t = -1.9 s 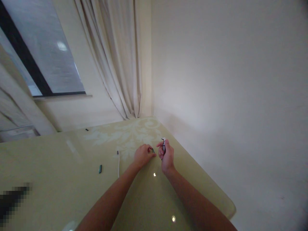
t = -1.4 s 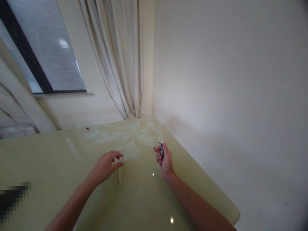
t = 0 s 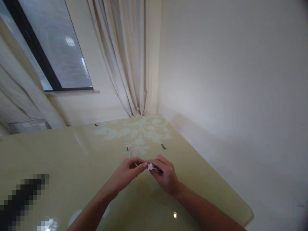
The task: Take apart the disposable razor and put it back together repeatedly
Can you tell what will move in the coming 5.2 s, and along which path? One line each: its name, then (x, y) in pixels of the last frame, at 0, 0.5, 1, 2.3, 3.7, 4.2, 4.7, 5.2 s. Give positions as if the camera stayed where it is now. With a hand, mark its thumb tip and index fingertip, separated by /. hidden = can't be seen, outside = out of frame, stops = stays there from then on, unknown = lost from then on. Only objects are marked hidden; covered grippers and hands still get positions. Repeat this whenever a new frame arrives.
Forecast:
black and silver razor handle: (156, 169) (158, 163) (156, 166) (156, 166) (152, 171) (149, 167) (173, 144) (172, 149)
green and black razor cartridge: (144, 162) (143, 159) (144, 161) (144, 163) (142, 162) (140, 160) (168, 138) (166, 141)
white toothbrush: (129, 155) (129, 155) (129, 155) (129, 155) (129, 155) (129, 155) (130, 160) (146, 153)
left hand: (149, 163)/(149, 168) (143, 165)/(145, 157) (146, 168)/(145, 157) (146, 172)/(146, 158) (141, 166)/(144, 158) (141, 164)/(142, 157) (135, 164)/(127, 174) (145, 159)/(141, 169)
right hand: (148, 167)/(145, 164) (153, 163)/(151, 165) (149, 166)/(147, 167) (149, 167)/(146, 170) (149, 162)/(145, 172) (145, 171)/(144, 166) (170, 142)/(169, 143) (163, 142)/(163, 147)

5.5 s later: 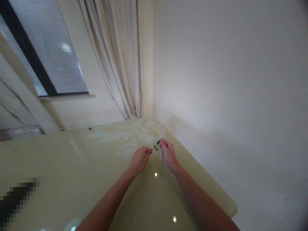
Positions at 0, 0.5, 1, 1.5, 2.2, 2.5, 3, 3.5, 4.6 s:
green and black razor cartridge: (155, 148) (151, 148) (141, 160) (142, 166) (134, 156) (133, 155) stops
white toothbrush: (163, 145) (162, 139) (149, 154) (146, 156) (144, 156) stops
left hand: (151, 149)/(152, 154) (152, 151)/(151, 147) (143, 165)/(141, 155) (143, 169)/(145, 160) (134, 161)/(136, 152) (134, 159)/(136, 149) stops
right hand: (160, 138)/(159, 148) (159, 139)/(157, 145) (141, 157)/(144, 164) (141, 162)/(143, 166) (145, 156)/(148, 160) (143, 158)/(146, 162) (144, 158)/(138, 152) stops

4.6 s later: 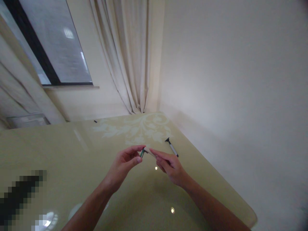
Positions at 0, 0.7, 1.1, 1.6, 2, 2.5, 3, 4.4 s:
black and silver razor handle: (173, 149) (173, 149) (173, 149) (173, 149) (173, 149) (173, 149) (172, 145) (121, 161)
green and black razor cartridge: (142, 153) (143, 152) (144, 154) (141, 151) (162, 149) (163, 148) (162, 148) (111, 161)
green and black razor cartridge: (167, 139) (167, 139) (167, 139) (167, 139) (167, 139) (167, 139) (167, 140) (118, 150)
white toothbrush: (155, 157) (151, 163) (156, 156) (164, 149) (185, 142) (184, 145) (133, 157) (133, 157)
left hand: (143, 157)/(144, 147) (143, 157)/(144, 147) (144, 158)/(144, 148) (141, 154)/(142, 146) (163, 150)/(160, 145) (162, 150)/(161, 145) (162, 149)/(161, 146) (111, 162)/(112, 157)
right hand: (156, 159)/(148, 150) (155, 161)/(147, 152) (156, 159)/(148, 150) (160, 154)/(156, 141) (179, 142)/(176, 140) (180, 146)/(178, 145) (172, 145)/(172, 145) (159, 145)/(159, 144)

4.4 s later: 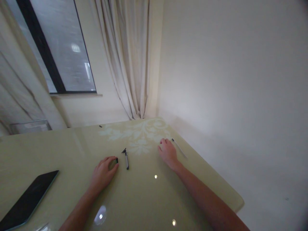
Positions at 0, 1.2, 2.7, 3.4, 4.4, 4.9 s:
black and silver razor handle: (127, 160) (127, 160) (159, 167) (174, 148) (163, 155) (162, 160)
green and black razor cartridge: (117, 160) (117, 161) (117, 161) (117, 161) (124, 158) (156, 161)
green and black razor cartridge: (124, 151) (124, 151) (155, 155) (165, 147) stops
left hand: (117, 162)/(117, 158) (130, 165)/(124, 172) (155, 161)/(153, 155) (163, 148)/(162, 147) (125, 161)/(125, 157) (155, 166)/(155, 154)
right hand: (160, 146)/(160, 145) (154, 165)/(156, 164) (158, 158)/(160, 170) (178, 139)/(173, 150) (161, 151)/(161, 160) (155, 161)/(154, 165)

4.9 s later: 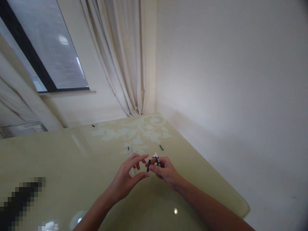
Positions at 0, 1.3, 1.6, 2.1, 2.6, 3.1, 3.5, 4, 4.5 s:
black and silver razor handle: (158, 161) (157, 177) (157, 177) (158, 178) (156, 170) (157, 170) (158, 171) (157, 169) (156, 161)
green and black razor cartridge: (149, 166) (149, 169) (148, 169) (147, 171) (144, 164) (144, 165) (145, 166) (146, 165) (144, 157)
right hand: (149, 165)/(148, 168) (152, 173)/(146, 162) (152, 172)/(146, 164) (150, 175)/(148, 167) (150, 169)/(148, 175) (149, 169)/(145, 173) (149, 169)/(147, 177) (149, 167)/(149, 176) (152, 160)/(151, 157)

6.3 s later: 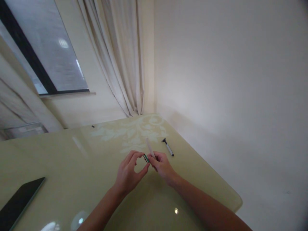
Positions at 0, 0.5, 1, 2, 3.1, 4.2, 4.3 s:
green and black razor cartridge: (146, 158) (138, 154) (132, 151) (124, 148) stops
white toothbrush: (153, 153) (137, 145) (132, 138) (131, 142) (131, 142) (127, 144) (127, 145)
left hand: (146, 162)/(145, 155) (137, 154)/(136, 154) (133, 155)/(133, 143) (128, 151)/(126, 143) stops
right hand: (147, 155)/(149, 161) (139, 153)/(142, 154) (131, 147)/(134, 150) (139, 144)/(135, 151) stops

